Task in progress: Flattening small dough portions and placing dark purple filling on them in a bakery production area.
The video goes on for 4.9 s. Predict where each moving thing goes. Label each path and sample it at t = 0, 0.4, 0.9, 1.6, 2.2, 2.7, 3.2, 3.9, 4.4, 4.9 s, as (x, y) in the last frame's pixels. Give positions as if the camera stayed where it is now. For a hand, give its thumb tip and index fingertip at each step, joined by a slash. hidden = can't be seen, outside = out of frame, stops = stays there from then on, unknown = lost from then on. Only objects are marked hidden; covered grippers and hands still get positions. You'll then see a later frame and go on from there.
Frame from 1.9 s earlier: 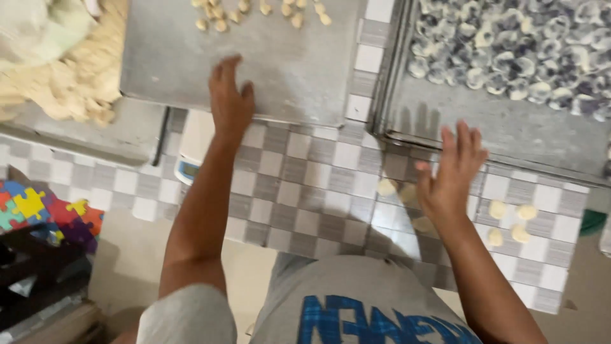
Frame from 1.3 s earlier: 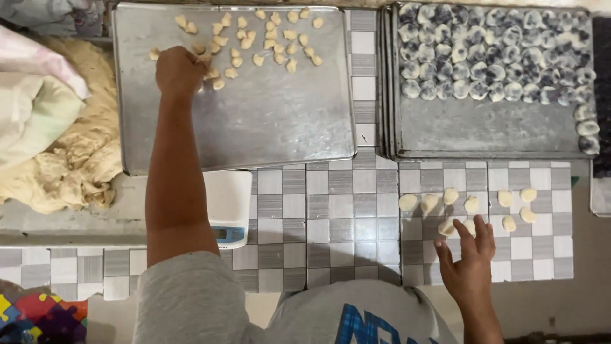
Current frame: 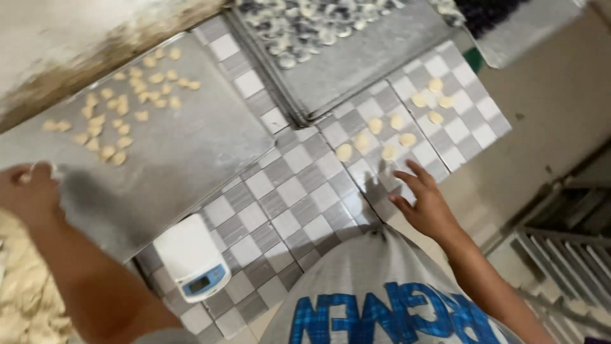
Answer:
small pale dough piece: hidden hidden hidden (460, 118) (445, 77) stops
small pale dough piece: hidden hidden hidden hidden (433, 150) (459, 93) stops
small pale dough piece: hidden hidden hidden hidden hidden hidden (416, 115) (457, 116) hidden hidden
small pale dough piece: hidden hidden hidden hidden hidden hidden hidden (447, 107) (455, 118) hidden
left hand: (43, 165)/(33, 168) (29, 186)/(46, 191) (51, 159)/(39, 161) (367, 181)/(350, 167) (434, 144)/(438, 144) (471, 93)/(462, 86) (442, 107)/(436, 92) (454, 106)/(440, 105) (459, 123)/(452, 116) (422, 144)/(412, 138)
right hand: (393, 199)/(393, 174) (362, 209)/(350, 184) (396, 213)/(388, 191) (456, 123)/(450, 110) (459, 40)/(455, 18) (477, 39)/(478, 18) (452, 67)/(451, 34) (474, 110)/(471, 102) (451, 99)/(438, 79) (418, 126)/(415, 100)

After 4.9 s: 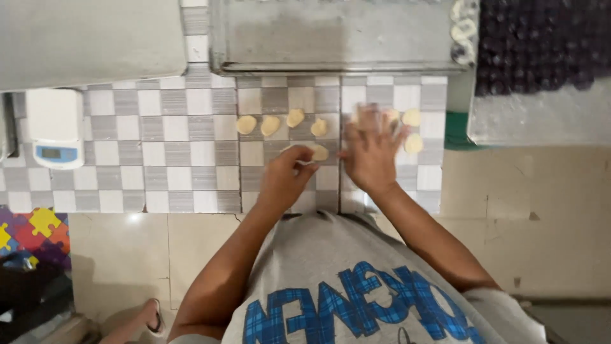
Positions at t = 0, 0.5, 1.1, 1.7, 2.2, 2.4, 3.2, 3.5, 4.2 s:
small pale dough piece: hidden hidden hidden hidden (213, 168) (224, 170) (306, 177) (328, 173) hidden
small pale dough piece: hidden hidden hidden hidden (194, 164) (204, 168) (229, 166) (206, 156) (260, 154)
left hand: (316, 167)/(311, 154) (43, 88)/(16, 69) outside (30, 12)/outside (194, 168)/(204, 159) (205, 167)/(211, 161) (218, 166)/(224, 160) (197, 154)/(201, 149) (242, 167)/(257, 142)
right hand: (332, 148)/(346, 119) (346, 126)/(378, 102) (248, 157)/(260, 138) (167, 176)/(174, 146) (174, 178)/(172, 161) (212, 178)/(208, 172) (305, 184)/(301, 174) (323, 180)/(325, 168) (291, 139)/(313, 113)

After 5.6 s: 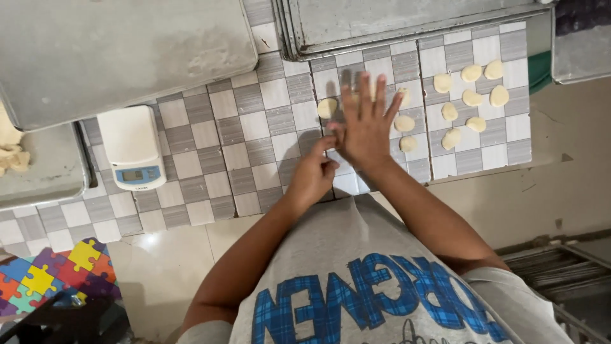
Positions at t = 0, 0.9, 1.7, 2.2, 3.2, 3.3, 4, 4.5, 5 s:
left hand: (332, 167)/(334, 141) (390, 69)/(399, 39) (443, 98)/(441, 73) (564, 102)/(569, 80) outside outside outside outside outside
right hand: (326, 122)/(343, 81) (562, 99)/(610, 77) outside outside outside outside outside outside outside

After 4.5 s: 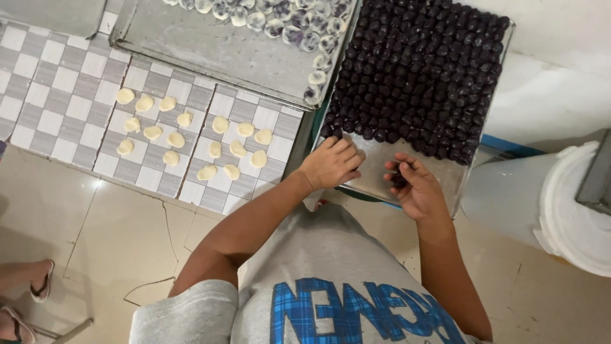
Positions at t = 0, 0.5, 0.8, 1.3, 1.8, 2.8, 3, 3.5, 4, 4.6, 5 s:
dark purple filling ball: hidden hidden hidden (212, 169) (228, 145) (236, 148) stops
dark purple filling ball: hidden hidden hidden hidden (279, 151) (257, 151) stops
dark purple filling ball: hidden hidden hidden hidden hidden (189, 153) (189, 174) (184, 169) (207, 148) stops
dark purple filling ball: hidden hidden hidden hidden hidden hidden (180, 175) (195, 149) (206, 122) (214, 125) (214, 125)
left hand: (368, 176)/(357, 159) (375, 175)/(364, 163) (336, 113)/(358, 126) (207, 169)/(216, 158) (235, 150)/(230, 138) (175, 158)/(177, 132) (169, 183)/(171, 139) (165, 175)/(168, 152) (192, 170)/(187, 145) (246, 154)/(241, 124) (327, 140)/(335, 116)
right hand: (403, 165)/(398, 158) (412, 170)/(406, 161) (414, 167)/(409, 161) (246, 144)/(251, 132) (272, 162)/(271, 143) (202, 175)/(207, 161) (174, 175)/(162, 160) (197, 146)/(189, 134) (200, 126)/(198, 112) (315, 139)/(319, 126) (336, 139)/(335, 124)

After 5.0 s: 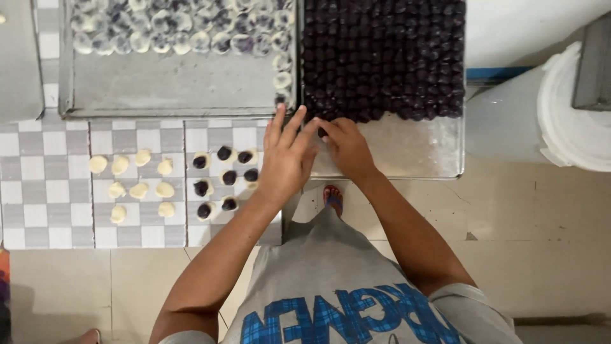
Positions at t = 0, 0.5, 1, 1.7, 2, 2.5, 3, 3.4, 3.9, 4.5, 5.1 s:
dark purple filling ball: hidden hidden hidden hidden (329, 164) (167, 210) stops
dark purple filling ball: hidden hidden hidden hidden (378, 127) (162, 203) (161, 195) stops
dark purple filling ball: hidden hidden hidden hidden (334, 143) (232, 174) (136, 203) (133, 193) stops
dark purple filling ball: hidden hidden hidden hidden (392, 145) (178, 200) (173, 178) (158, 168) stops
left hand: (317, 146)/(317, 120) (365, 130)/(370, 111) (369, 143)/(368, 122) (345, 143)/(348, 135) (324, 153)/(329, 145) (168, 219)/(155, 213) (114, 220)/(94, 206) (111, 207)/(85, 194) (56, 222)/(26, 212) (93, 223)/(62, 210) (304, 127)/(307, 111)
right hand: (324, 137)/(319, 123) (406, 136)/(401, 139) (392, 123)/(383, 114) (396, 132)/(389, 122) (379, 135)/(373, 125) (148, 222)/(145, 205) (157, 195)/(149, 181) (138, 180)/(138, 172) (133, 171)/(124, 163) (299, 126)/(299, 107) (318, 131)/(316, 120)

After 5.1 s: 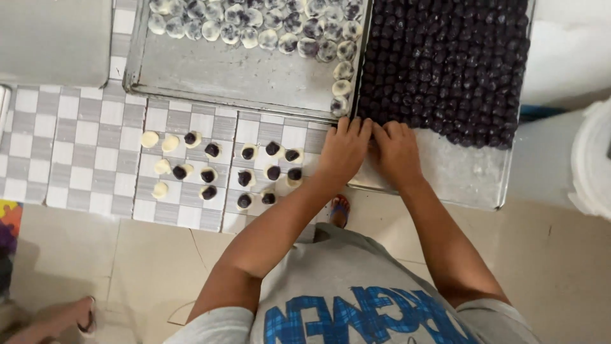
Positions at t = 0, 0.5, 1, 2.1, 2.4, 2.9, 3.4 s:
dark purple filling ball: hidden (378, 157) (383, 174) (113, 158) (115, 156) (119, 154) (123, 152)
dark purple filling ball: hidden hidden (380, 160) (156, 151) (99, 149) stops
left hand: (361, 135)/(368, 121) (367, 154)/(360, 137) (264, 178)/(268, 171) (77, 220)/(52, 209) (63, 209)/(37, 197) (67, 207)/(38, 193) (79, 193)/(55, 179)
right hand: (372, 142)/(373, 131) (376, 163)/(385, 146) (408, 146)/(395, 140) (151, 164)/(148, 146) (139, 154)/(137, 143) (116, 147)/(103, 132) (285, 155)/(297, 158)

